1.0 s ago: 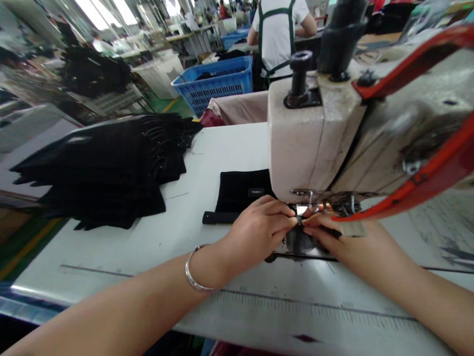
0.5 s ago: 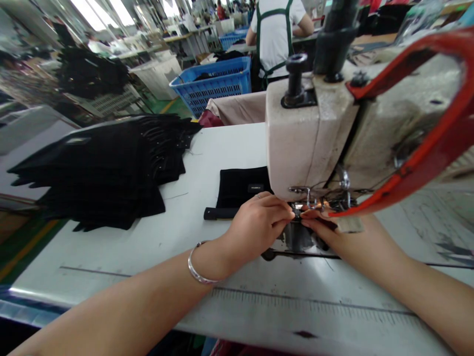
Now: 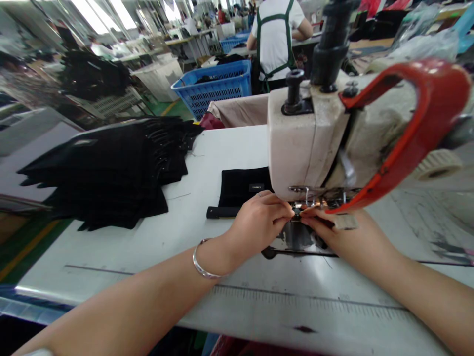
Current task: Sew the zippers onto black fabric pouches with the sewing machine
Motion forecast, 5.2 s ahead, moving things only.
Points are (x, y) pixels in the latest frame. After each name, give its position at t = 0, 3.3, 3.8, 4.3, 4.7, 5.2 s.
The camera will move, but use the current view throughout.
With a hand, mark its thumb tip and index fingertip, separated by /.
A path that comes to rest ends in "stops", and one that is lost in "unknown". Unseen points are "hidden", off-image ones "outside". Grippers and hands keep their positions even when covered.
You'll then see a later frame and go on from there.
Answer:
black fabric zipper pouch: (93, 153) (93, 153) (96, 155) (118, 164) (88, 169) (244, 277)
left hand: (289, 214)/(294, 217) (270, 221)/(277, 222) (147, 173)/(156, 168) (89, 156)/(84, 140) outside (262, 342)/(269, 298)
right hand: (308, 218)/(302, 215) outside unknown

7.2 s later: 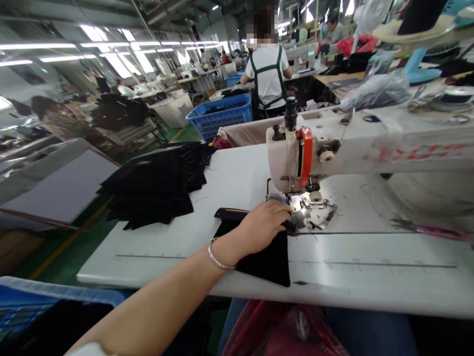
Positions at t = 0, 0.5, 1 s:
black fabric zipper pouch: (258, 251) (253, 237) (250, 241)
left hand: (285, 229)/(290, 226) (282, 221)/(284, 218) (280, 219)/(280, 217)

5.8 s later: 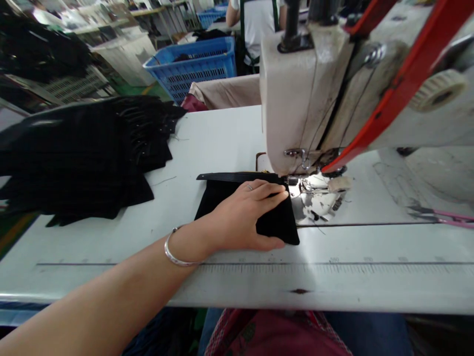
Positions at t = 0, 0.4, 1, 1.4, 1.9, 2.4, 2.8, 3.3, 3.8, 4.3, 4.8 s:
pink thread snips: (447, 218) (447, 218) (447, 218) (447, 218) (447, 218) (447, 218) (447, 218) (447, 218) (447, 218) (442, 224) (343, 218)
left hand: (282, 245)/(291, 198) (283, 245)/(290, 196) (283, 243)/(292, 198) (283, 239)/(291, 197) (287, 243)/(293, 196) (277, 192)/(281, 184) (287, 186)/(276, 179) (291, 185)/(288, 187) (312, 283)/(319, 286) (296, 205)/(301, 212) (294, 196)/(296, 198)

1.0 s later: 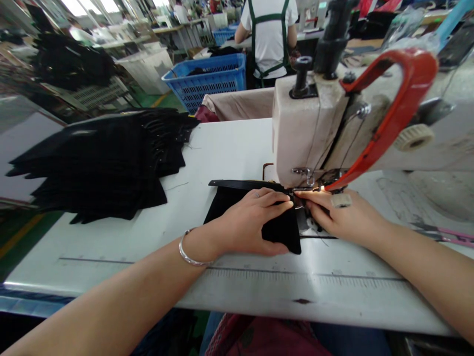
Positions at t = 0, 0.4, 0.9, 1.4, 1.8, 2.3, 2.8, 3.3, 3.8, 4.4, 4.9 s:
pink thread snips: (450, 235) (450, 235) (450, 235) (450, 235) (450, 235) (450, 235) (450, 235) (447, 241) (346, 229) (351, 210) hidden
left hand: (287, 252)/(297, 207) (287, 248)/(296, 206) (291, 252)/(298, 206) (283, 201)/(287, 194) (293, 196)/(282, 189) (296, 195)/(293, 197) (315, 292)/(321, 296) (301, 215)/(305, 221) (299, 206)/(300, 208) (295, 206)/(299, 209) (286, 196)/(290, 198)
right hand: (311, 204)/(297, 197) (310, 203)/(304, 204) (318, 198)/(315, 198) (306, 219)/(298, 220) (303, 218)/(297, 218) (304, 220)/(298, 222) (300, 219)/(301, 226) (423, 240)/(408, 231) (357, 238)/(351, 237) (345, 211)/(345, 216) (322, 198)/(324, 196)

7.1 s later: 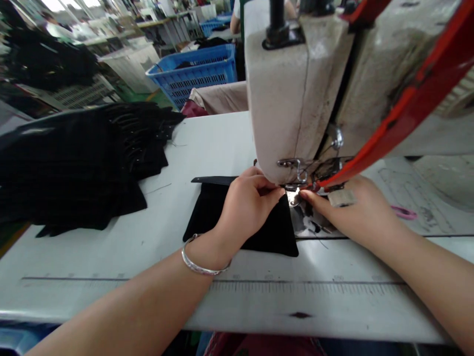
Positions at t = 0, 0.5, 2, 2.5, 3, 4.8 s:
left hand: (281, 191)/(279, 197) (282, 192)/(279, 197) (284, 203)/(290, 205) (281, 193)/(286, 196) (288, 195)/(290, 196) (280, 192)/(288, 193)
right hand: (306, 191)/(308, 193) (298, 192)/(300, 192) (338, 236)/(332, 231) unknown

